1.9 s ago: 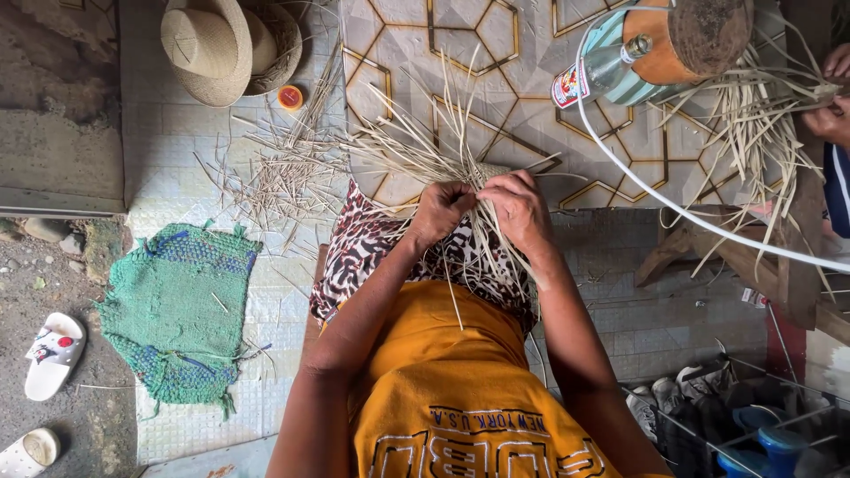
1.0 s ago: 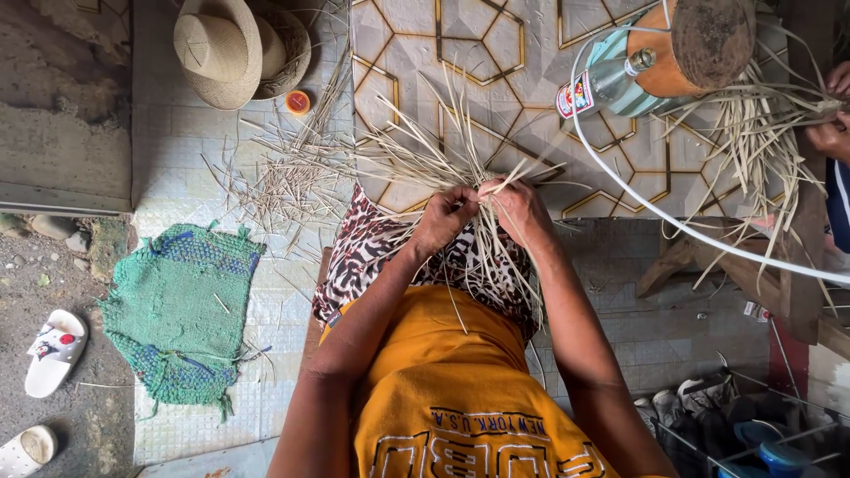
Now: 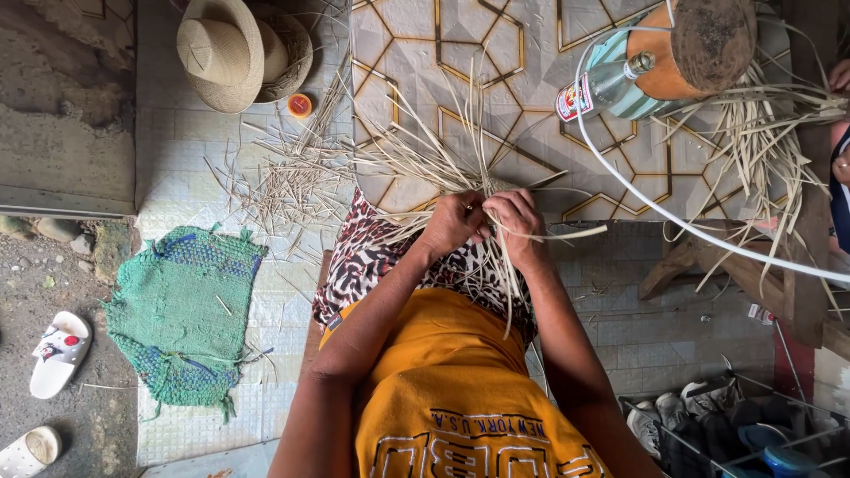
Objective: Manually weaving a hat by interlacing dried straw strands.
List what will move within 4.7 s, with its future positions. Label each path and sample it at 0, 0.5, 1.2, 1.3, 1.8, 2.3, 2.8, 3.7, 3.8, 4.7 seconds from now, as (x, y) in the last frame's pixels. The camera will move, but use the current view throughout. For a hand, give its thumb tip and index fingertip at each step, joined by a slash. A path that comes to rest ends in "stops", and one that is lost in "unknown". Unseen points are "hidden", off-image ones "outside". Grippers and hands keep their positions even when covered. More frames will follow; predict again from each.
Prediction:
partly woven straw hat: (485, 200) (486, 201) (485, 203) (485, 203) (487, 205) (486, 203) (486, 206) (492, 180) (490, 183) (485, 181)
left hand: (479, 211)/(489, 211) (484, 208)/(489, 208) (482, 209)/(487, 215) (485, 205)/(487, 216) (479, 205)/(482, 216) (482, 200)/(478, 215) (488, 206)/(480, 220) (495, 182)/(497, 184) (488, 190)/(491, 191) (489, 189)/(487, 182)
right hand: (493, 206)/(485, 207) (488, 201)/(486, 198) (485, 200)/(490, 196) (484, 200)/(492, 196) (493, 213)/(488, 217) (490, 216)/(488, 217) (492, 202)/(491, 204) (499, 194)/(503, 192) (494, 193)/(498, 190) (485, 178)/(482, 176)

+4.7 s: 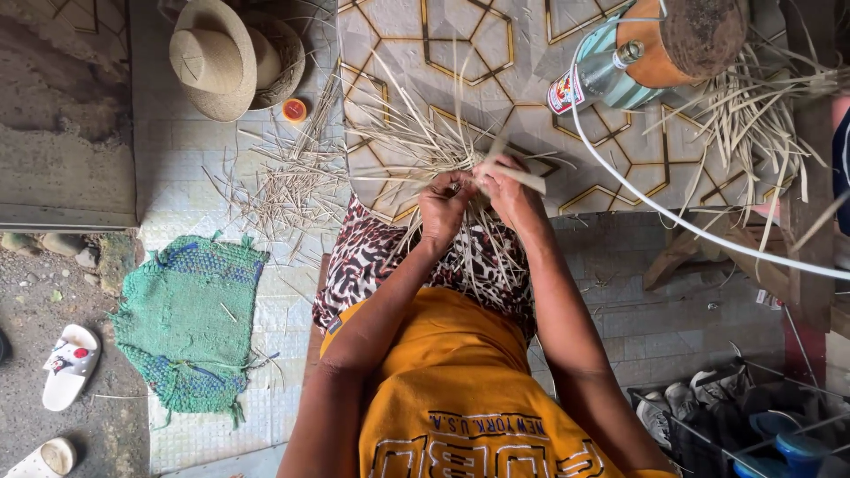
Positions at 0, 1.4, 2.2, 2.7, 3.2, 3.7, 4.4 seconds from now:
left hand: (481, 187)/(478, 180) (457, 197)/(462, 195) (461, 193)/(467, 192) (461, 189)/(467, 190) (451, 184)/(459, 183) (467, 194)/(476, 194) (470, 192)/(472, 194)
right hand: (477, 176)/(475, 173) (484, 187)/(473, 183) (468, 188)/(468, 177) (471, 189)/(470, 187) (472, 198)/(469, 196) (477, 190)/(472, 191) (483, 187)/(476, 188)

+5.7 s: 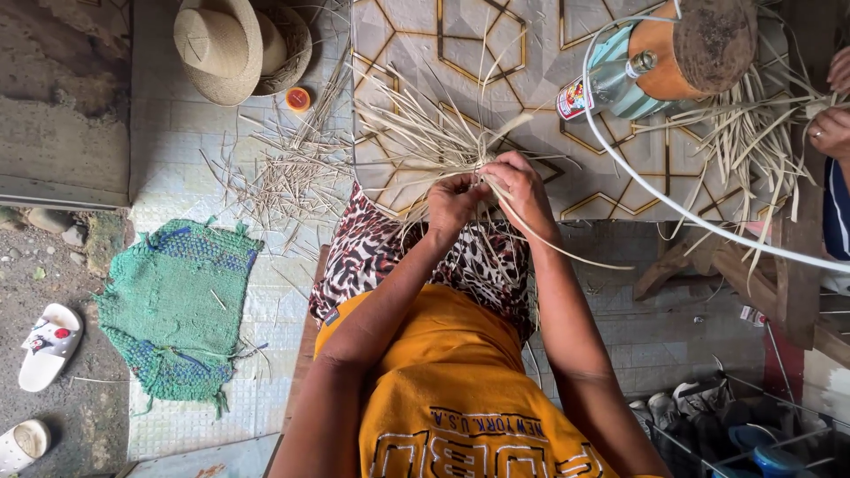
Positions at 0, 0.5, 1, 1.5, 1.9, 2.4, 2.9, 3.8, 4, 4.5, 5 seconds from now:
left hand: (495, 189)/(492, 186) (494, 185)/(489, 179) (489, 184)/(486, 180) (493, 186)/(485, 183) (478, 188)/(470, 185) (472, 192)/(477, 189) (473, 198)/(475, 201) (481, 193)/(481, 193) (479, 194)/(482, 192) (482, 190)/(481, 197) (479, 187)/(478, 206)
right hand: (494, 174)/(482, 175) (489, 176)/(482, 173) (495, 177)/(492, 177) (498, 179)/(500, 178) (486, 194)/(482, 191) (500, 184)/(482, 177) (491, 195)/(484, 182) (489, 184)/(483, 180) (484, 187)/(489, 170) (492, 183)/(485, 183) (487, 188)/(485, 184)

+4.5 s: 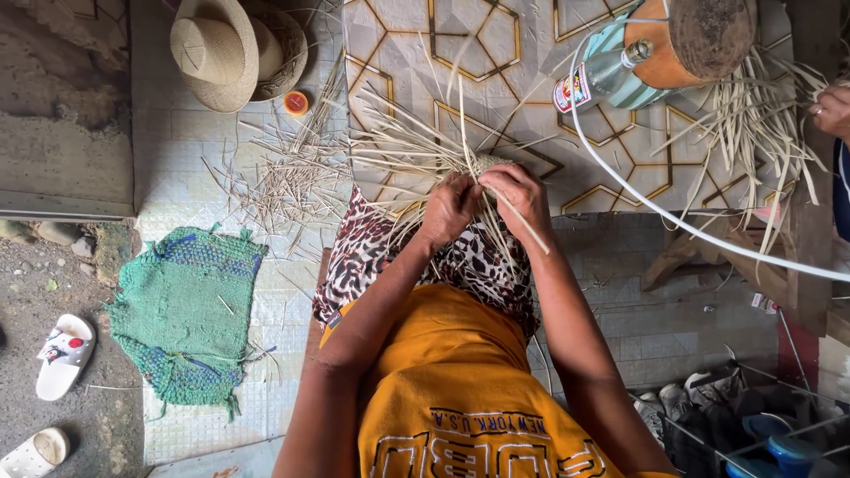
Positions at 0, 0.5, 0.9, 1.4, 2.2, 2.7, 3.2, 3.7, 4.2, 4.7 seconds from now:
left hand: (478, 189)/(477, 196) (474, 186)/(474, 205) (484, 187)/(485, 199) (481, 179)/(474, 178) (485, 188)/(478, 181) (486, 187)/(477, 181) (476, 187)/(472, 186) (472, 188)/(474, 188) (465, 193)/(473, 196) (467, 192)/(470, 200)
right hand: (488, 181)/(481, 182) (483, 187)/(481, 183) (488, 193)/(486, 192) (492, 174)/(481, 171) (483, 176)/(483, 175) (469, 198)/(476, 200) (487, 184)/(484, 175) (488, 189)/(484, 177) (485, 197)/(476, 182) (469, 187)/(469, 177)

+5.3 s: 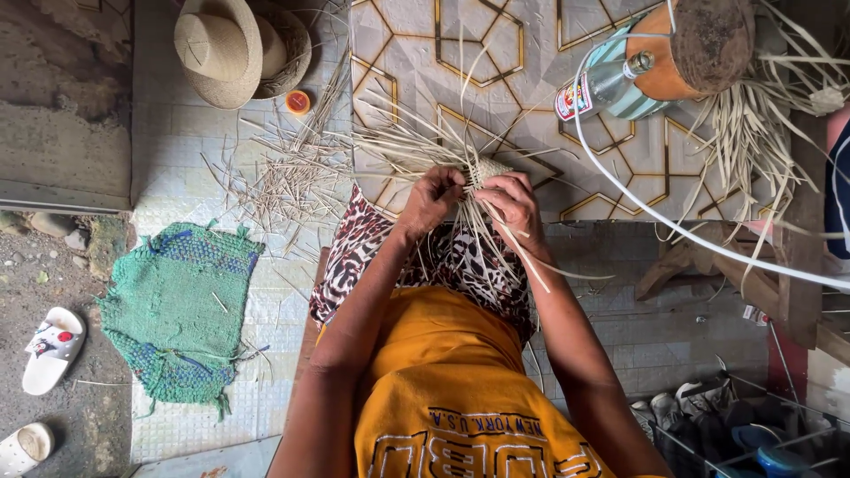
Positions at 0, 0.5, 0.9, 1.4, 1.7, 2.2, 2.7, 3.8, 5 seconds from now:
left hand: (460, 190)/(464, 186) (473, 188)/(471, 184) (475, 189)/(474, 185) (477, 188)/(483, 185) (478, 195)/(484, 193) (479, 184)/(483, 193) (485, 199)/(478, 198) (489, 194)/(480, 192) (482, 185)/(480, 187)
right hand: (477, 198)/(475, 196) (482, 194)/(478, 196) (485, 191)/(480, 197) (489, 193)/(482, 200) (486, 184)/(480, 185) (484, 194)/(482, 195) (491, 181)/(476, 181) (485, 178)/(483, 181) (495, 180)/(496, 174)

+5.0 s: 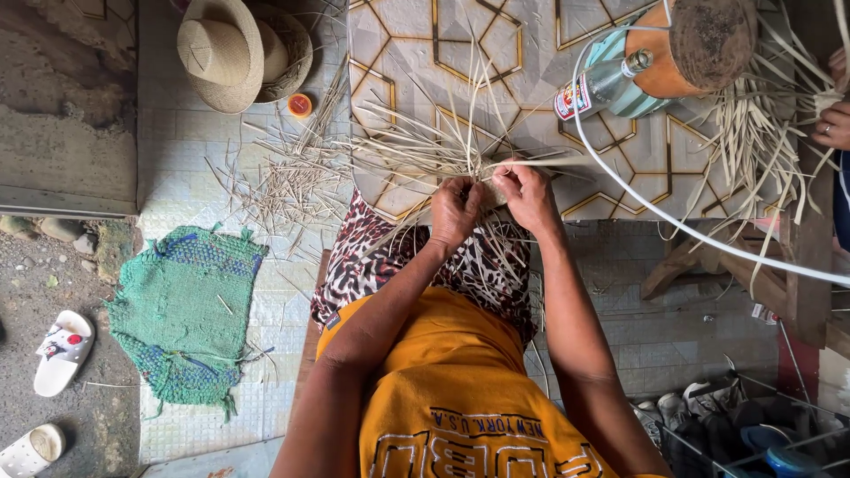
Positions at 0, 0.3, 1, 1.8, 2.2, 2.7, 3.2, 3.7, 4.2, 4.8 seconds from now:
left hand: (482, 185)/(480, 187) (479, 186)/(477, 193) (467, 190)/(468, 197) (464, 188)/(466, 198) (471, 189)/(477, 192) (469, 189)/(472, 192) (475, 190)/(470, 188) (475, 177)/(467, 192) (458, 200)/(463, 198) (471, 199)/(479, 198)
right hand: (495, 179)/(496, 174) (479, 196)/(477, 194) (493, 189)/(487, 185) (478, 197)/(469, 196) (484, 181)/(476, 179) (481, 195)/(480, 194) (481, 186)/(476, 182) (484, 192)/(481, 182) (484, 195)/(484, 185) (474, 196)/(476, 185)

